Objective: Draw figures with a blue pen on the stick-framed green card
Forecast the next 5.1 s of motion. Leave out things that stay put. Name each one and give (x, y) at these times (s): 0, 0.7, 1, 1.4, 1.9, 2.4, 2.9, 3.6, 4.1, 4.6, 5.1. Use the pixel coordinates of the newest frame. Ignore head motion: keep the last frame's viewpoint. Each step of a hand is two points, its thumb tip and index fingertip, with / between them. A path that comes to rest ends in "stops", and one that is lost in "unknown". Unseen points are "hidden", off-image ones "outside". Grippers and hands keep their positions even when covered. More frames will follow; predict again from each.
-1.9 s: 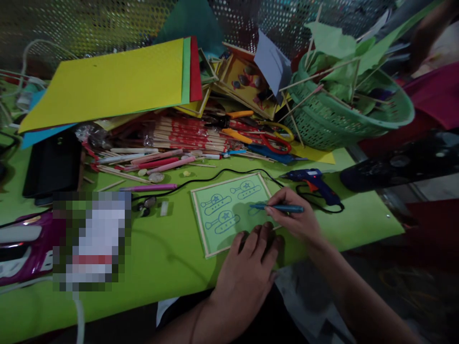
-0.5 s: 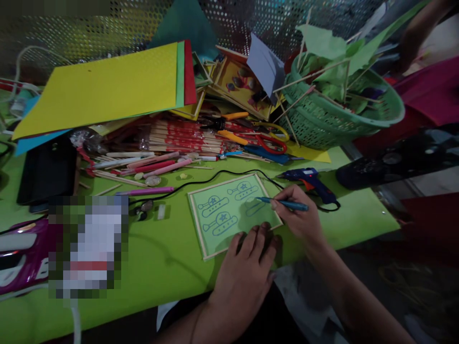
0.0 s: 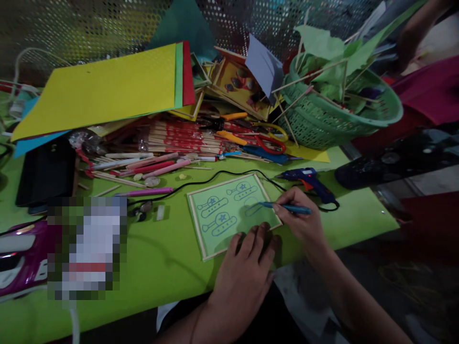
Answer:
blue pen: (285, 207) (282, 203) stops
right hand: (273, 205)/(281, 207) (270, 201)/(275, 201) (267, 202)/(273, 202) (265, 203)/(272, 203) (267, 204)/(274, 206) (266, 201)/(272, 203) (267, 203)/(276, 205) (269, 202)/(276, 205) (266, 204)/(273, 205) (265, 205)/(270, 205) (269, 200)/(274, 203)

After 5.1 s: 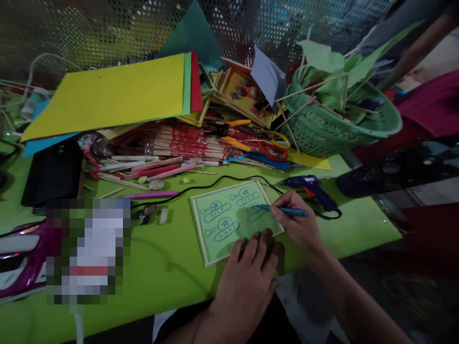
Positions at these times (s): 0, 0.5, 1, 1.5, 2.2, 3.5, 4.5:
right hand: (272, 207)/(277, 210) (269, 211)/(277, 212) (269, 209)/(275, 211) (272, 210)/(279, 211) (270, 211)/(278, 212) (263, 209)/(269, 209) (261, 210)/(267, 212)

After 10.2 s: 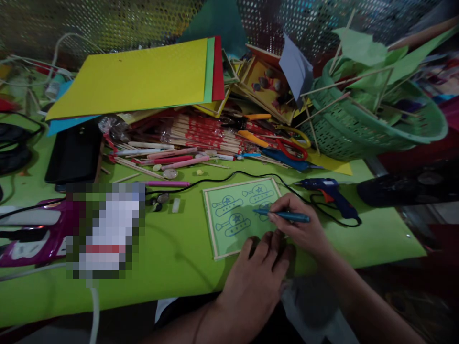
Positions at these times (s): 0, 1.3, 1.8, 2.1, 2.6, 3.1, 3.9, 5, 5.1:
blue pen: (284, 215) (287, 214) (288, 215) (291, 216) (299, 221) (297, 220) (296, 221) (300, 219) (302, 219)
right hand: (270, 214)/(274, 214) (274, 213)/(279, 214) (274, 213)/(280, 216) (278, 212)/(284, 213) (286, 217)/(291, 219) (283, 217)/(289, 220) (283, 218)/(288, 220) (287, 216)/(294, 218) (287, 216)/(294, 219)

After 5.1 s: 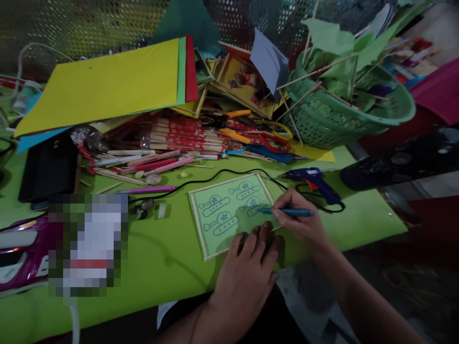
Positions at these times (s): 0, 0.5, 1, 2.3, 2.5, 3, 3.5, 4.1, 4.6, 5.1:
blue pen: (286, 211) (285, 211) (288, 209) (290, 206) (291, 207) (293, 206) (312, 197) (321, 208) (322, 210) (315, 216)
left hand: (277, 271)/(279, 238) (277, 269)/(279, 237) (277, 270)/(280, 237) (276, 270)/(280, 237) (276, 268)/(280, 237) (277, 270)/(280, 238) (278, 276)/(279, 244) (218, 257)/(220, 241) (173, 212)/(160, 203) (198, 221)/(190, 207)
right hand: (273, 210)/(279, 211) (273, 209)/(280, 210) (276, 207)/(283, 209) (277, 203)/(286, 207) (278, 204)/(286, 207) (282, 200)/(289, 205) (301, 191)/(307, 191) (312, 203)/(317, 201) (311, 204)/(313, 204) (312, 213)/(307, 207)

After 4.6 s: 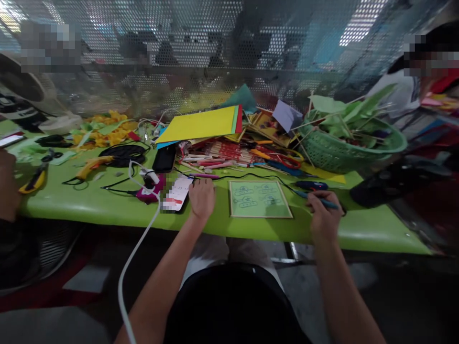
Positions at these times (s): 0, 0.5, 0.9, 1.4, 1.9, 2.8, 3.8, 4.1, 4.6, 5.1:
blue pen: (318, 200) (309, 199) (286, 211) (283, 212) (280, 216) (238, 172) hidden hidden (215, 178) (215, 178)
dark pen cap: hidden (223, 191) (237, 204) (241, 207) (250, 214) (227, 177) hidden hidden hidden hidden
left hand: (217, 188)/(211, 182) (232, 192)/(228, 185) (246, 205)/(247, 201) (250, 210)/(252, 205) (257, 214)/(258, 211) (227, 181)/(223, 174) (236, 187)/(234, 178) (236, 185)/(233, 177) (239, 180)/(242, 179) (234, 179)/(238, 180)
right hand: (309, 194)/(312, 197) (305, 194)/(305, 195) (286, 207)/(285, 207) (282, 208)/(281, 209) (280, 210)/(278, 215) (282, 218)/(282, 212) (276, 224)/(276, 226) (275, 224)/(276, 227) (275, 224)/(275, 226) (287, 223)/(287, 220)

